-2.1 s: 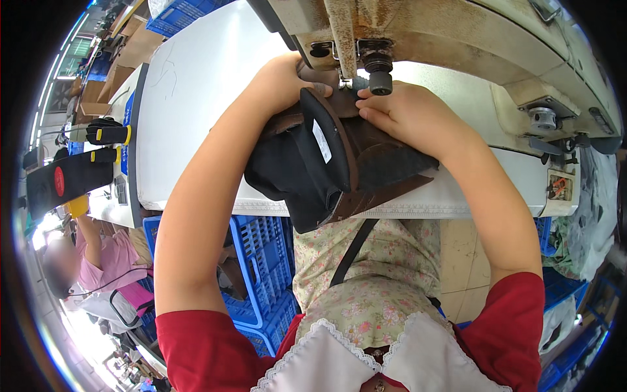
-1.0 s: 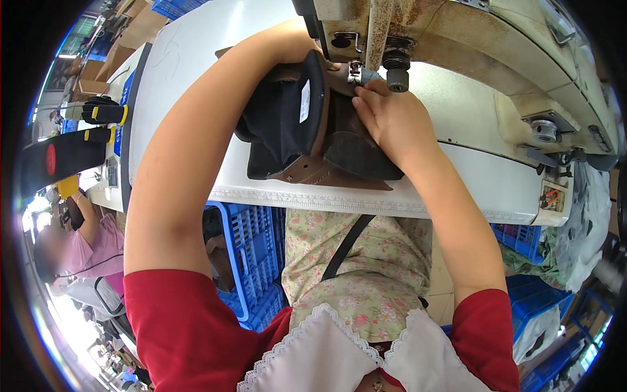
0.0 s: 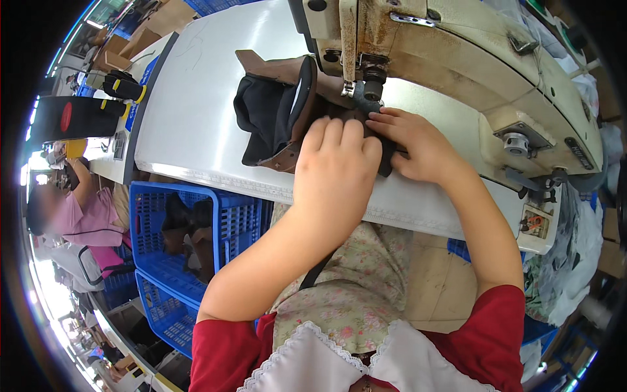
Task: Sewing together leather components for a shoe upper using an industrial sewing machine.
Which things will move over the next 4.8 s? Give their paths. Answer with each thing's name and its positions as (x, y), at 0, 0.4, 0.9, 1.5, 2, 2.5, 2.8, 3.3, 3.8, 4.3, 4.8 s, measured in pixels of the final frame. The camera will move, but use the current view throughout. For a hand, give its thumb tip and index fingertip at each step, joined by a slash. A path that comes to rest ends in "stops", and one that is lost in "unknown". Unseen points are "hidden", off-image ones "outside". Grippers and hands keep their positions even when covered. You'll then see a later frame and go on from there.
brown leather shoe upper with black lining: (309, 116) (308, 115) (309, 119) (309, 116) (306, 108) (302, 99) (302, 92) (299, 79) (305, 80) (305, 75) (301, 71)
left hand: (355, 173)/(360, 147) (346, 161)/(348, 124) (347, 168)/(348, 136) (343, 170)/(340, 133) (341, 160)/(339, 123) (328, 152)/(336, 113) (325, 146)/(333, 111) (315, 128)/(325, 103) (307, 139)/(331, 109) (307, 134)/(326, 106) (314, 118)/(325, 102)
right hand: (397, 157)/(374, 124) (400, 163)/(377, 121) (389, 150)/(371, 121) (393, 152)/(369, 123) (394, 150)/(369, 118) (387, 153)/(364, 117) (383, 152)/(361, 116) (373, 146)/(354, 111) (374, 140)/(357, 113) (371, 144)/(358, 114) (367, 143)/(356, 112)

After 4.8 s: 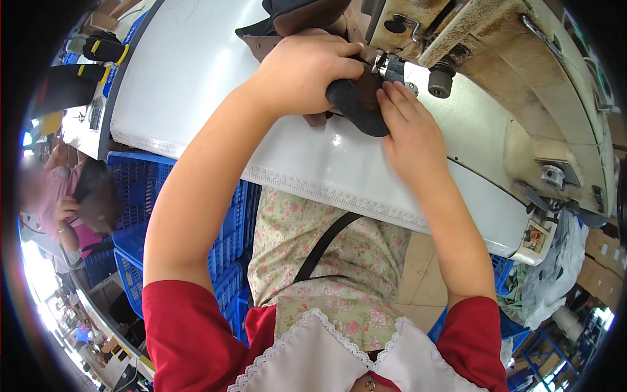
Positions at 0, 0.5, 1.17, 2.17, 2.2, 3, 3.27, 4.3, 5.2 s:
brown leather shoe upper with black lining: (323, 32) (323, 35) (326, 40) (322, 43) (315, 42) (320, 37) (318, 38) (315, 46) (314, 31)
small thread snips: (532, 236) (532, 236) (532, 236) (532, 236) (532, 236) (532, 236) (532, 236) (527, 239) (412, 168)
gray sewing machine handwheel: (596, 218) (596, 218) (596, 218) (596, 218) (596, 218) (596, 193) (598, 195) (599, 210) (599, 210)
left hand: (331, 92)/(348, 74) (332, 91)/(347, 72) (327, 97)/(347, 73) (328, 87)/(339, 75) (322, 87)/(333, 75) (326, 81)/(338, 71) (325, 83)/(339, 71) (321, 80)/(335, 69) (319, 89)/(332, 75)
right hand: (388, 129)/(382, 92) (383, 127)/(380, 91) (380, 124)/(380, 95) (423, 181)/(422, 160) (443, 207)/(444, 191) (590, 218)/(588, 208) (591, 208)/(587, 203) (523, 242)/(525, 228) (379, 162)/(376, 124)

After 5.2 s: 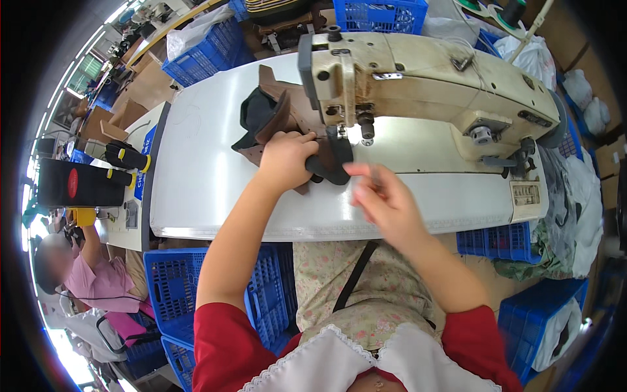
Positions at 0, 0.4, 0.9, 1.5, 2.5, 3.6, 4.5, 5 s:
brown leather shoe upper with black lining: (292, 125) (283, 120) (260, 141) (245, 155) (246, 155) (237, 152) (237, 153) (230, 155)
small thread snips: (370, 184) (320, 142) (359, 178) (300, 170) (298, 166) (284, 158) (291, 136) (378, 188)
left hand: (309, 165)/(314, 152) (316, 161)/(319, 154) (270, 182)/(274, 171) (259, 194)/(261, 183) (257, 194)/(262, 181) (235, 173)/(240, 158) (237, 181)/(236, 170) (225, 184)/(234, 170)
right hand: (356, 192)/(347, 172) (310, 131)/(349, 96) (345, 176)/(345, 156) (299, 180)/(309, 171) (297, 174)/(305, 167) (280, 167)/(288, 154) (294, 141)/(299, 133) (380, 200)/(383, 182)

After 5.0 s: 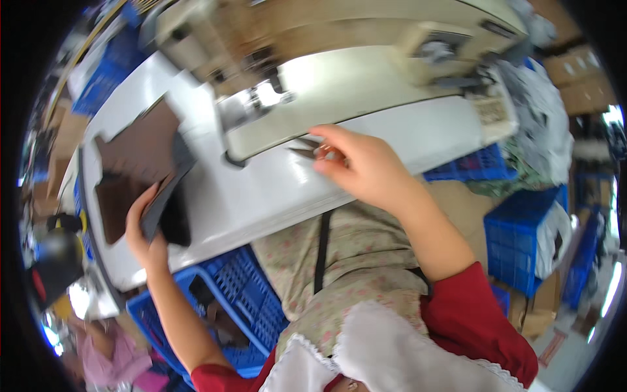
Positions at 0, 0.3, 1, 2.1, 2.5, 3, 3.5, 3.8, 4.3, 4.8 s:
brown leather shoe upper with black lining: (143, 176) (153, 175) (171, 218) (157, 217) (159, 158) (158, 182) (164, 174) (138, 175) (129, 188) (157, 190)
small thread snips: (315, 151) (497, 117) (493, 113) stops
left hand: (151, 210)/(153, 190) (163, 212)/(160, 190) (248, 226)/(187, 195) (215, 272)/(205, 253) (199, 218)/(202, 172) (187, 213)/(181, 179) (190, 208)/(186, 174) (164, 215)/(149, 165) (158, 203)/(135, 163) (193, 223)/(186, 196)
right hand: (324, 162)/(321, 139) (495, 114)/(495, 108) (213, 208)/(206, 192) (211, 171)/(207, 170) (215, 144)/(212, 148) (209, 150)/(208, 151) (193, 145)/(198, 152) (206, 218)/(182, 182) (178, 197)/(185, 198) (231, 143)/(220, 148)

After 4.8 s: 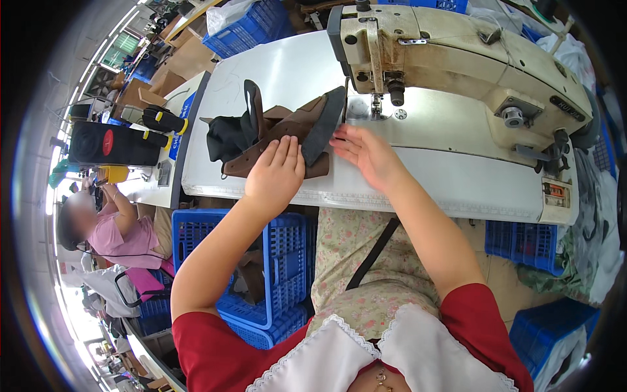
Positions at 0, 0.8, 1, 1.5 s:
brown leather shoe upper with black lining: (276, 132) (295, 137) (295, 142) (298, 135)
left hand: (291, 170)/(296, 148) (324, 179)/(329, 155) (322, 180)/(327, 158) (334, 170)/(333, 158)
right hand: (349, 128)/(338, 129) (358, 117)/(370, 106) (355, 122)/(367, 109) (357, 136)/(359, 120)

